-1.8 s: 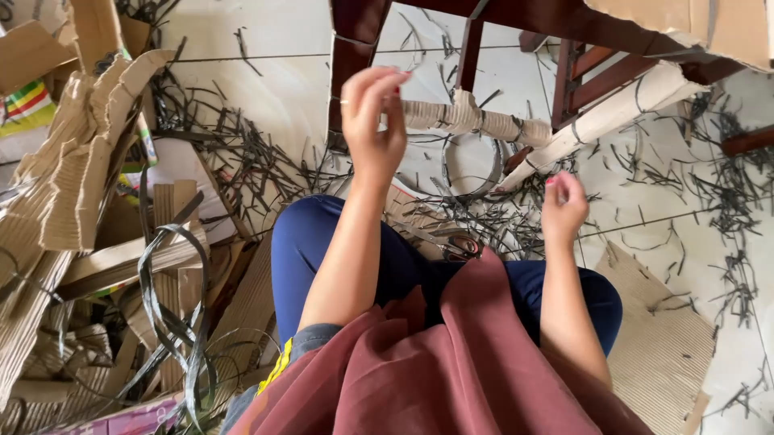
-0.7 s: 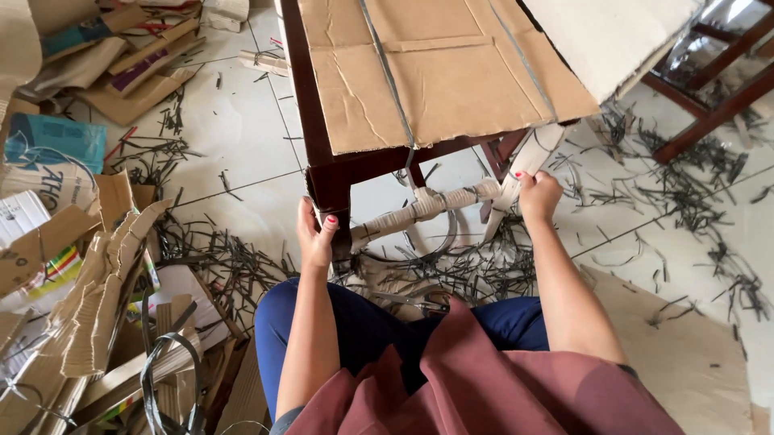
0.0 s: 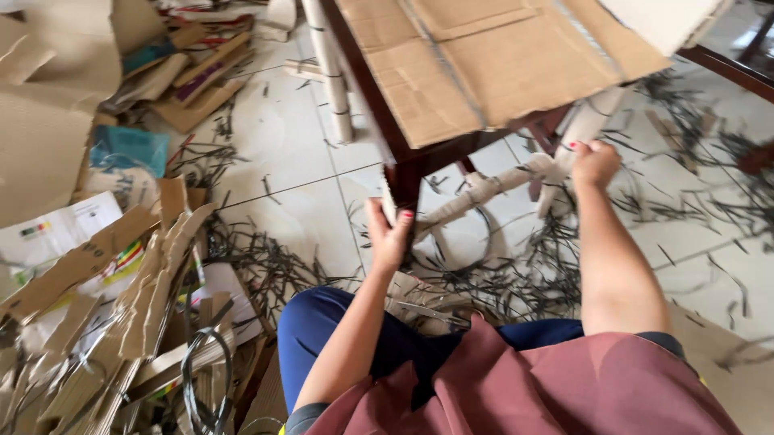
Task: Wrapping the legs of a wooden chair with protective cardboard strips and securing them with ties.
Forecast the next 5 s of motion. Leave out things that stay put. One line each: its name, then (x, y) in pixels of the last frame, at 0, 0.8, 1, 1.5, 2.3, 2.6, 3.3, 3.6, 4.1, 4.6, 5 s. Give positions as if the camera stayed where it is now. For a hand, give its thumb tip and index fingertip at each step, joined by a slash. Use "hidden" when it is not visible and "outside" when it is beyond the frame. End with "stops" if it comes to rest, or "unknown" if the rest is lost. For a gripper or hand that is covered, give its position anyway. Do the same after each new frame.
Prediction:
wooden chair wrapped in cardboard: (484, 85) (547, 104) (541, 98) (555, 80) (535, 86) (521, 97) (525, 99) (531, 88) (514, 67) (514, 73) (507, 78)
left hand: (410, 212)/(392, 202) (549, 239)/(528, 201) (379, 126)/(361, 123) (341, 25)/(356, 34) (332, 114)/(341, 119) (344, 175)/(354, 167) (380, 191)/(352, 180) (378, 188)/(346, 175) (392, 184)/(359, 162) (373, 172)/(347, 130) (380, 171)/(351, 130)
right hand: (578, 145)/(586, 143) (532, 273)/(554, 267) (535, 267)/(551, 273) (551, 268)/(569, 266) (580, 233)/(592, 244) (583, 230)/(591, 237) (565, 232)/(589, 234) (592, 231)/(617, 233) (616, 211)/(647, 211) (646, 188)/(682, 173) (654, 176)/(696, 163)

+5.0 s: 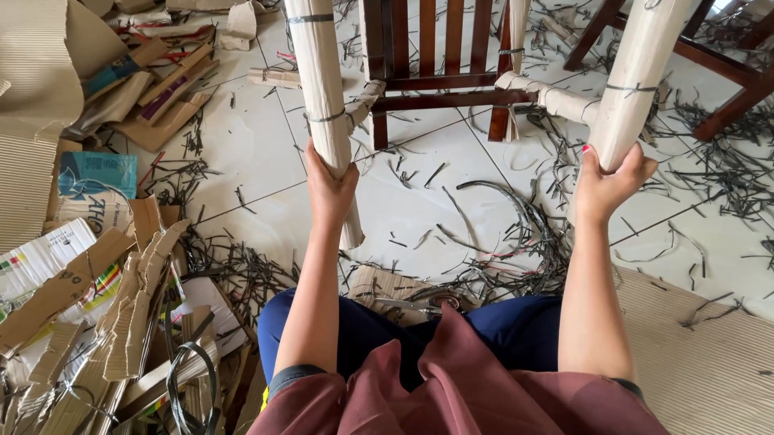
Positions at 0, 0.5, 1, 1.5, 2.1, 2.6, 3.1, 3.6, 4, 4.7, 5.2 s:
wooden chair wrapped in cardboard: (453, 79) (460, 86) (482, 76) stops
corrugated cardboard strip: (140, 296) (140, 296) (140, 296) (140, 296) (140, 296) (147, 284) (188, 215) (550, 230) (509, 230) (520, 106) (513, 99)
left hand: (351, 169)/(321, 135) (366, 193)/(315, 162) (379, 220)/(337, 196) (345, 205)/(322, 187) (270, 223)/(249, 217) (166, 305)/(144, 303) (153, 296)/(144, 295) (399, 269)/(399, 262) (461, 276)/(461, 273) (453, 267)/(456, 249) (452, 280)/(458, 261)
right hand: (593, 154)/(623, 138) (576, 185)/(620, 159) (436, 276)/(435, 256) (447, 261)/(444, 256) (438, 292)/(438, 287) (452, 302)/(452, 299) (456, 298)/(456, 294) (442, 304)/(451, 258) (498, 253)/(511, 237) (521, 92)/(530, 108) (503, 80)/(502, 81)

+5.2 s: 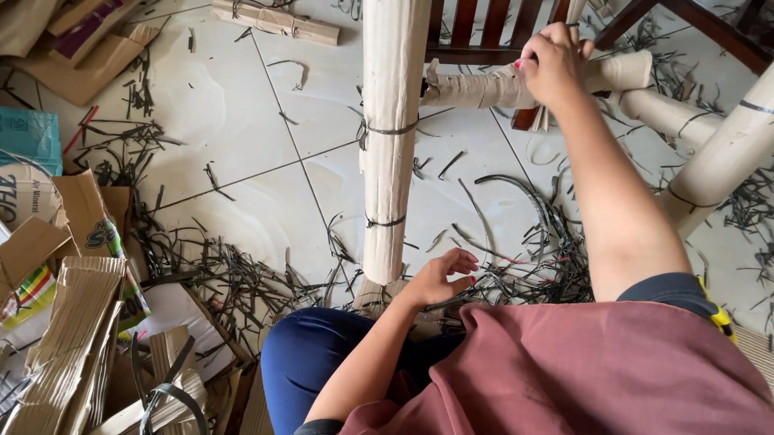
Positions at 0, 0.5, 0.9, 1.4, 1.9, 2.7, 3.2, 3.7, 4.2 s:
corrugated cardboard strip: (532, 85) (516, 83) (512, 82) (493, 102) stops
gray plastic tie: hidden hidden hidden (518, 267) (513, 240) (492, 245) (532, 261) (551, 252) (515, 275)
left hand: (469, 284)/(474, 264) (460, 290)/(469, 274) (457, 288)/(466, 276) (464, 307)/(471, 294) (473, 374)/(473, 358) (441, 325)/(436, 321) (452, 299)/(445, 286) (457, 318)/(452, 316) (504, 292)/(502, 284)
right hand: (527, 63)/(528, 64) (476, 109)/(487, 64) (465, 90)/(478, 57) (530, 228)/(536, 212) (538, 254)/(530, 244) (492, 263)/(489, 262) (519, 273)/(515, 276) (527, 281)/(526, 279) (503, 292)/(507, 291)

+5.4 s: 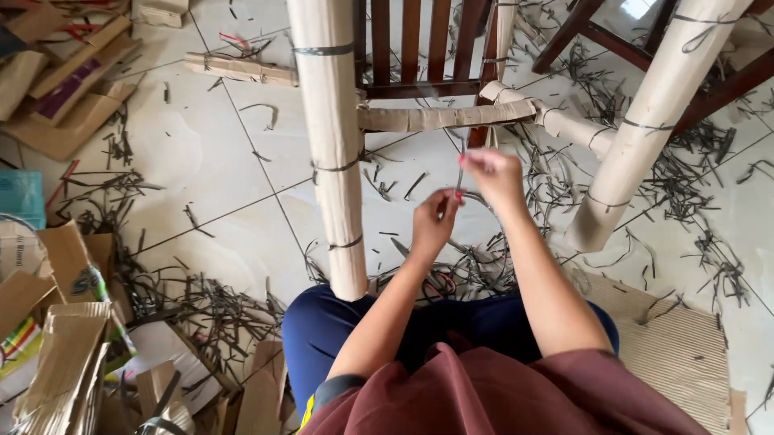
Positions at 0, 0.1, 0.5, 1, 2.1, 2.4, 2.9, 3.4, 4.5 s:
corrugated cardboard strip: (445, 117) (445, 117) (445, 117) (445, 117) (432, 119) (431, 123) (428, 118) (426, 119) (436, 118)
gray plastic tie: (461, 163) (455, 119) (441, 122) (442, 133) (436, 133) (434, 127) (432, 136) (432, 132) (440, 122)
left hand: (456, 196)/(461, 194) (454, 172)/(462, 171) (445, 172)/(451, 169) (441, 178)/(434, 173) (439, 151)/(446, 151) (440, 142)/(447, 141) (418, 154)/(427, 154) (429, 152)/(441, 150) (423, 118)/(437, 109)
right hand: (460, 160)/(464, 156) (450, 124)/(457, 119) (441, 124)/(432, 102) (439, 125)/(439, 119) (434, 132)/(421, 109) (433, 128)/(424, 111) (429, 116)/(427, 112) (425, 120)/(419, 113) (434, 128)/(433, 122)

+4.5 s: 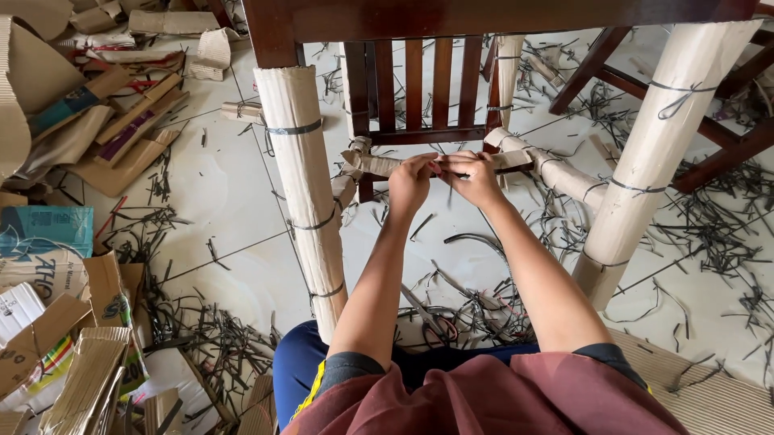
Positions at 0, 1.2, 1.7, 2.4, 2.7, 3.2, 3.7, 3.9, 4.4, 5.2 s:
left hand: (425, 165)/(439, 156) (433, 179)/(399, 146) (424, 175)/(398, 152) (445, 175)/(435, 168) (432, 178)/(433, 177) (431, 187)/(430, 189) (435, 201)/(435, 203) (435, 202)/(437, 205) (430, 201)/(439, 207) (434, 172)/(435, 164)
right hand: (437, 175)/(435, 169) (433, 162)/(434, 155) (431, 168)/(431, 171) (442, 165)/(442, 168) (442, 174)/(436, 171) (437, 165)/(441, 164) (437, 153)/(440, 155) (432, 156)/(438, 155) (432, 156)/(439, 157) (434, 146)/(441, 150)

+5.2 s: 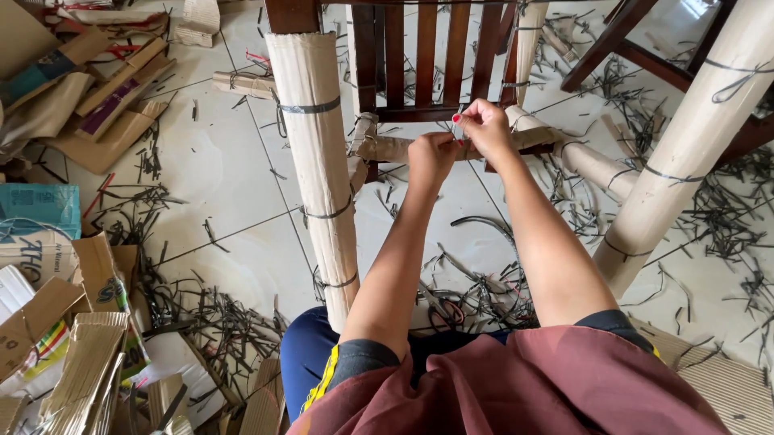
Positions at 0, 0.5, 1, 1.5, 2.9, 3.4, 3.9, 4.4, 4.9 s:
left hand: (452, 145)/(453, 137) (443, 133)/(442, 135) (438, 133)/(441, 135) (436, 133)/(436, 137) (437, 143)/(444, 137) (440, 145)/(445, 147) (449, 160)/(444, 164) (460, 160)/(463, 162) (456, 163)/(460, 159)
right hand: (454, 117)/(462, 121) (459, 108)/(460, 106) (454, 136)/(452, 133) (450, 138)/(454, 131) (451, 139)/(452, 143) (448, 132)/(448, 133) (467, 118)/(466, 113) (474, 247)/(471, 248) (447, 315)/(454, 309)

